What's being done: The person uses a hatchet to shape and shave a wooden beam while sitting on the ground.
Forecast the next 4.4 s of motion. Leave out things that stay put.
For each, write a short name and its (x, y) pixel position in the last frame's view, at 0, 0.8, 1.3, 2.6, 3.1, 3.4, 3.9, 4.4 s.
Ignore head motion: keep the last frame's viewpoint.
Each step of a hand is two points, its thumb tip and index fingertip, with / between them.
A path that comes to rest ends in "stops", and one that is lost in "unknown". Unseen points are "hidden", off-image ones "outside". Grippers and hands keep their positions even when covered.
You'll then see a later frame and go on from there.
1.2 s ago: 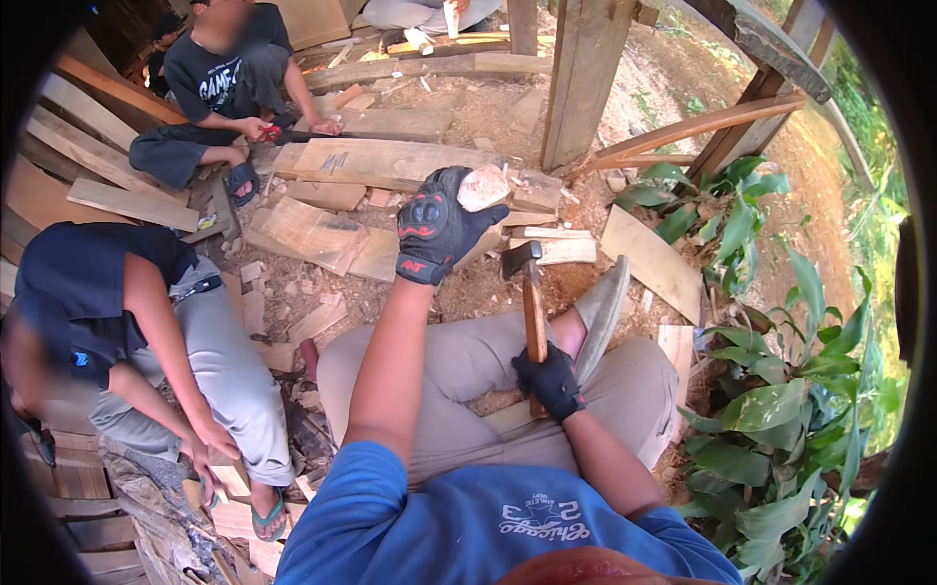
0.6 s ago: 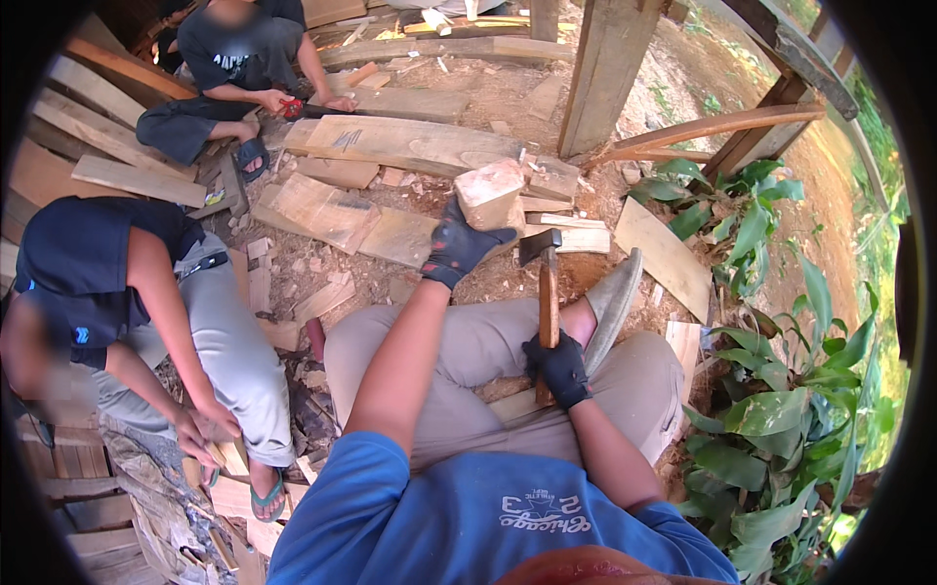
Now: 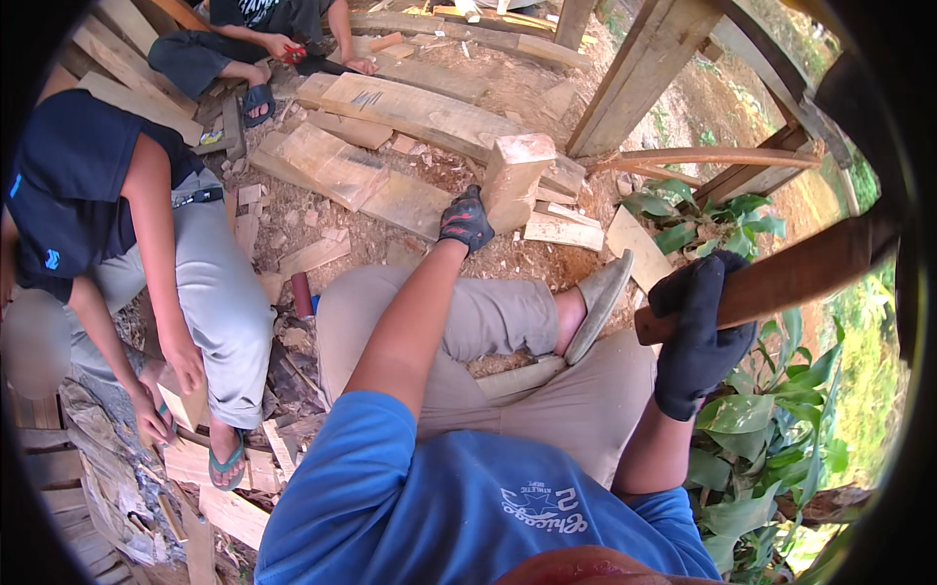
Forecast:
hatchet with wooden handle: (813, 266) (597, 218) (691, 189) (665, 179) (565, 234) (551, 247) (566, 250) (827, 356)
short pale wooden beam: (515, 180) (526, 180) (519, 180) (555, 123) (513, 202) (516, 196) (512, 197) (525, 191)
left hand: (491, 222)/(479, 195) (495, 221)/(486, 196) (490, 223)/(479, 197) (675, 259)/(647, 236) (589, 266)/(567, 270) (523, 246)/(516, 238) (522, 234)/(498, 190) (520, 231)/(497, 191)
right hand: (691, 265)/(685, 268) (579, 262)/(585, 273) (601, 247)/(602, 269) (577, 301)/(600, 275) (534, 310)/(539, 298) (533, 305)/(536, 308) (539, 309)/(544, 320) (698, 301)/(698, 302)

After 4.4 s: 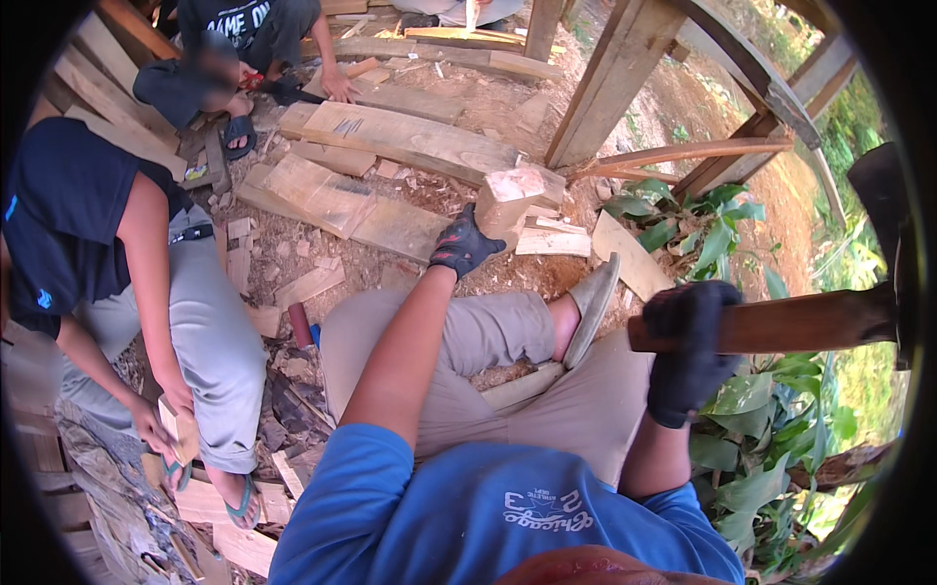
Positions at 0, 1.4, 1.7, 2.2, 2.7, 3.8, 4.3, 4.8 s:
hatchet with wooden handle: (813, 320) (761, 281) (568, 238) (575, 248) (580, 256) (550, 295) (494, 246) (506, 249)
short pale wooden beam: (505, 205) (510, 200) (508, 192) (518, 198) (521, 199) (437, 221) (423, 224) (428, 226)
left hand: (504, 244)/(478, 207) (499, 248)/(471, 218) (499, 245)/(475, 216) (506, 246)/(481, 221) (515, 244)/(485, 214) (436, 210)/(415, 199) (431, 208)/(404, 203) (443, 207)/(414, 204)
right hand: (683, 289)/(683, 290) (650, 286)/(646, 298) (547, 289)/(553, 307) (543, 297)/(549, 318) (549, 301)/(554, 318) (535, 336)/(539, 353) (493, 282)/(510, 282) (511, 289)/(530, 277)

